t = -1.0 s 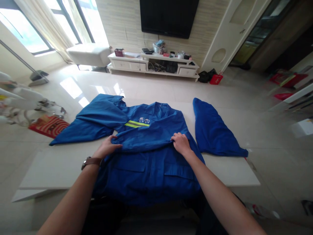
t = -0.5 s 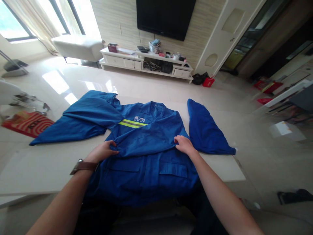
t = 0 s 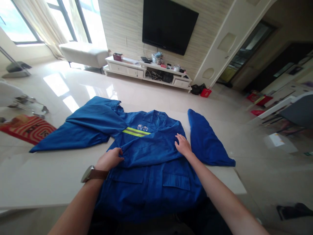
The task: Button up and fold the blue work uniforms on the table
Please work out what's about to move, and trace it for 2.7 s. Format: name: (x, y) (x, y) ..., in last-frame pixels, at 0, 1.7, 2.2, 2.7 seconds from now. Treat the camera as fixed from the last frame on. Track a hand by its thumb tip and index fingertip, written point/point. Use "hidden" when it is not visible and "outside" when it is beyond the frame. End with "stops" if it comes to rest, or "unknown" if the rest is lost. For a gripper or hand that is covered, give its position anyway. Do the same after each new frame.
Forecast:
blue work jacket with reflective stripe: (149, 160) (134, 153) (142, 157) (142, 164)
left hand: (123, 158)/(122, 155) (124, 160)/(128, 161) unknown
right hand: (176, 140)/(175, 135) (104, 133)/(98, 127) (60, 146)/(63, 140) (167, 74)/(160, 78)

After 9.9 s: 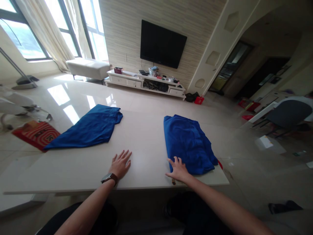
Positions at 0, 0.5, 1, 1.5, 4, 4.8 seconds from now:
blue work jacket with reflective stripe: (188, 144) (188, 138) (207, 121) (238, 126) outside hidden
right hand: (168, 170)/(168, 158) (189, 152)/(184, 149) (220, 107)/(217, 105) (260, 74)/(265, 75) (167, 150)/(173, 150) (185, 153)/(188, 145)

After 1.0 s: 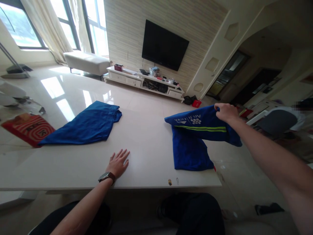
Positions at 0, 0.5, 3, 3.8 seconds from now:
blue work jacket with reflective stripe: (205, 125) (234, 132) outside hidden
right hand: (218, 113)/(216, 111) (256, 86)/(261, 88) (168, 152)/(174, 152) (182, 155)/(186, 147)

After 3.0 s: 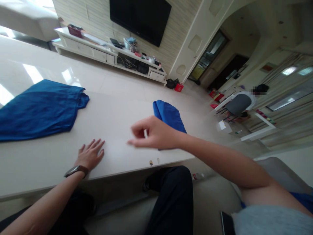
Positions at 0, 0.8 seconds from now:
right hand: (142, 137)/(149, 136) (162, 138)/(166, 130)

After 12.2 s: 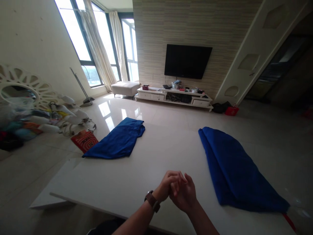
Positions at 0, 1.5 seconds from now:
left hand: (180, 174)/(179, 184) (165, 189)/(153, 209)
right hand: (182, 173)/(173, 190) (173, 223)/outside

